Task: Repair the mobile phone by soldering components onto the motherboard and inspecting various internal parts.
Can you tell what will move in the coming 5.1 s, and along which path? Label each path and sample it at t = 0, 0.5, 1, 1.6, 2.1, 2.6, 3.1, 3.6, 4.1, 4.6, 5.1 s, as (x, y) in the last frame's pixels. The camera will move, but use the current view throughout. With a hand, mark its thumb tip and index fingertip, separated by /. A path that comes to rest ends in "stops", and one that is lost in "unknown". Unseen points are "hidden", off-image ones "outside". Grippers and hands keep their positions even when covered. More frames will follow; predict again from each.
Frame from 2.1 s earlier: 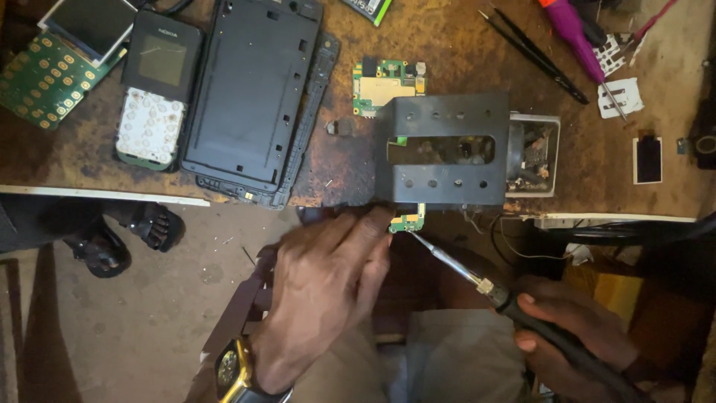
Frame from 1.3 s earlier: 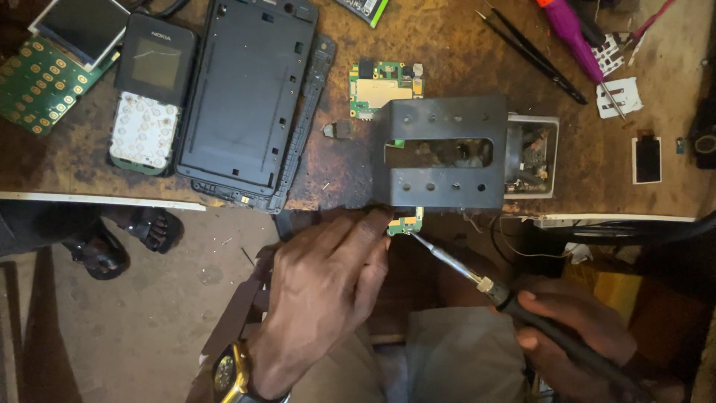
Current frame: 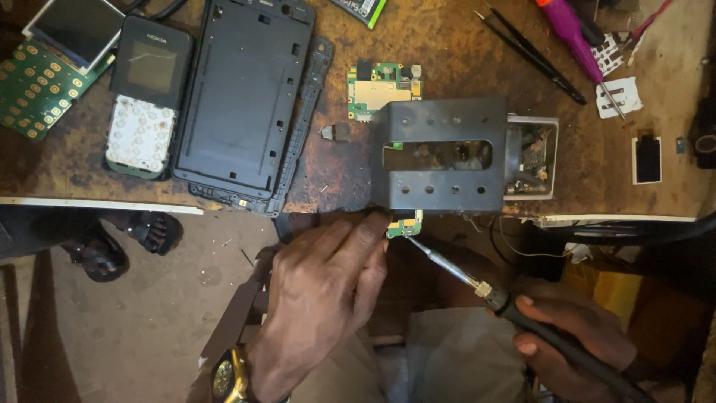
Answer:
soldering iron with black handle: (503, 306) (502, 304) (512, 304) (511, 304) (512, 304) (513, 306) (509, 307) (510, 308) (509, 303) (523, 287) (517, 293)
right hand: (518, 341)/(523, 300) (515, 339)/(518, 300) (522, 340)/(528, 299) (528, 341)/(530, 299) (523, 339)/(527, 301) (523, 342)/(528, 301) (520, 343)/(524, 305) (518, 341)/(527, 306) (518, 340)/(527, 304) (540, 319)/(538, 288) (529, 329)/(532, 289)

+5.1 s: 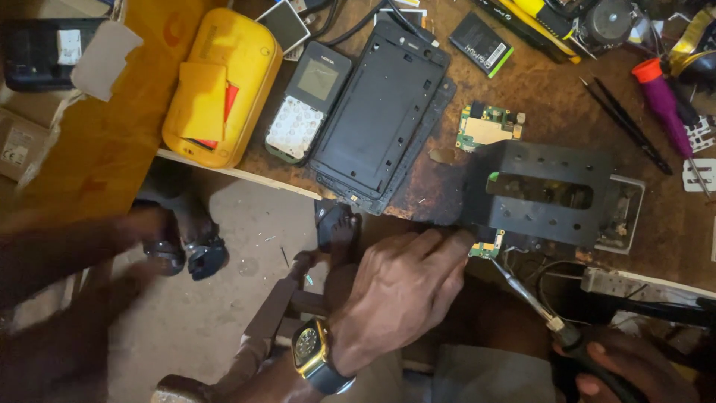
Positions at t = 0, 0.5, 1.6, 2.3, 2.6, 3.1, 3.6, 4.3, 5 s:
right hand: (580, 380)/(590, 340) (575, 387)/(588, 349) (570, 381)/(587, 346) (560, 377)/(580, 346) (563, 380)/(581, 346) (566, 383)/(582, 347) (569, 384)/(579, 351) (568, 384)/(579, 348) (574, 381)/(588, 344)

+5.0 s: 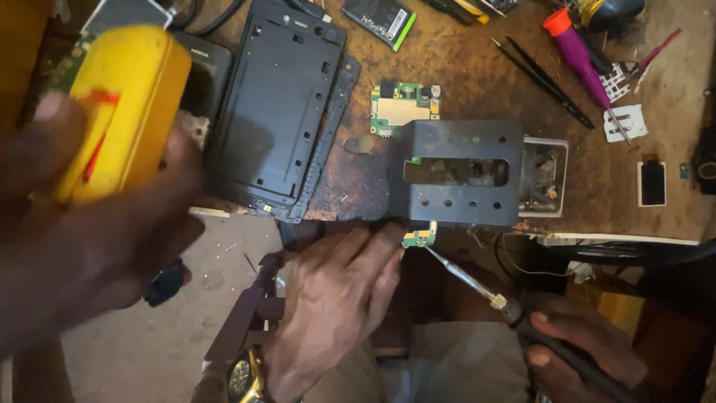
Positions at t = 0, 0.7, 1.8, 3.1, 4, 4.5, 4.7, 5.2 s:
right hand: (527, 351)/(536, 311) (526, 341)/(535, 314) (532, 342)/(535, 305) (530, 345)/(532, 311) (527, 344)/(530, 307) (540, 343)/(536, 307) (540, 342)/(537, 306) (531, 346)/(541, 309)

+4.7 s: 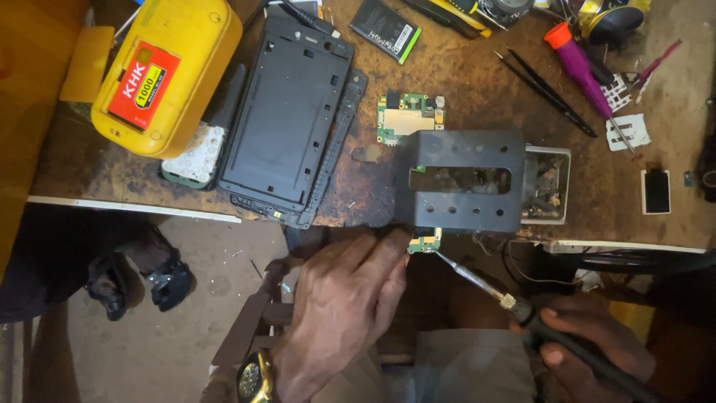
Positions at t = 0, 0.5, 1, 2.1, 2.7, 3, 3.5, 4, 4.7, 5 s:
right hand: (545, 349)/(541, 313) (536, 353)/(546, 316) (528, 353)/(539, 321) (525, 352)/(536, 326) (533, 353)/(536, 320) (527, 352)/(533, 325) (529, 354)/(532, 325) (527, 353)/(532, 329) stops

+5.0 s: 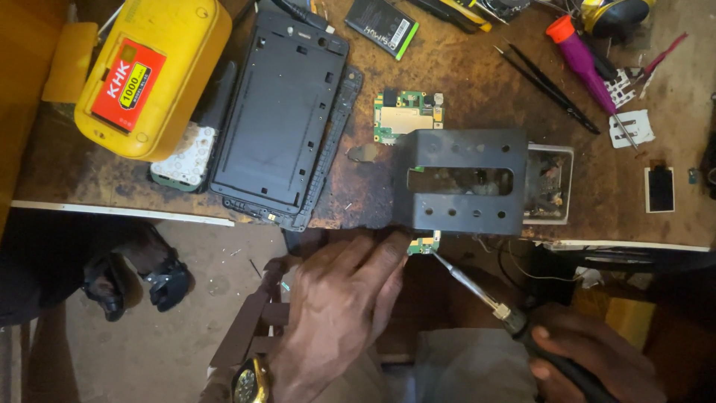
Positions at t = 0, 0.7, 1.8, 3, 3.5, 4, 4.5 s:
right hand: (528, 359)/(530, 332) (528, 364)/(533, 334) (537, 351)/(540, 324) (544, 347)/(542, 318) (547, 366)/(541, 317) (534, 350)/(541, 319) (545, 350)/(547, 319)

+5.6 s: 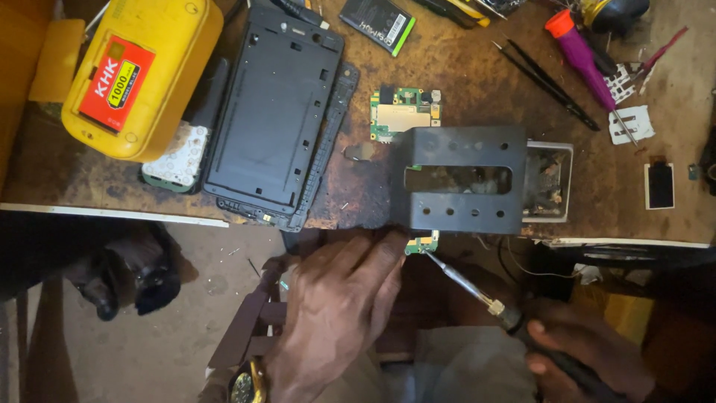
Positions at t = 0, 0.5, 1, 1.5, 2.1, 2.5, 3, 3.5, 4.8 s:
right hand: (527, 357)/(531, 324) (516, 357)/(524, 333) (522, 357)/(526, 333) (521, 356)/(526, 331) (522, 355)/(524, 333) (519, 355)/(524, 332) (518, 354)/(525, 334) (534, 359)/(536, 321) (548, 349)/(539, 317)

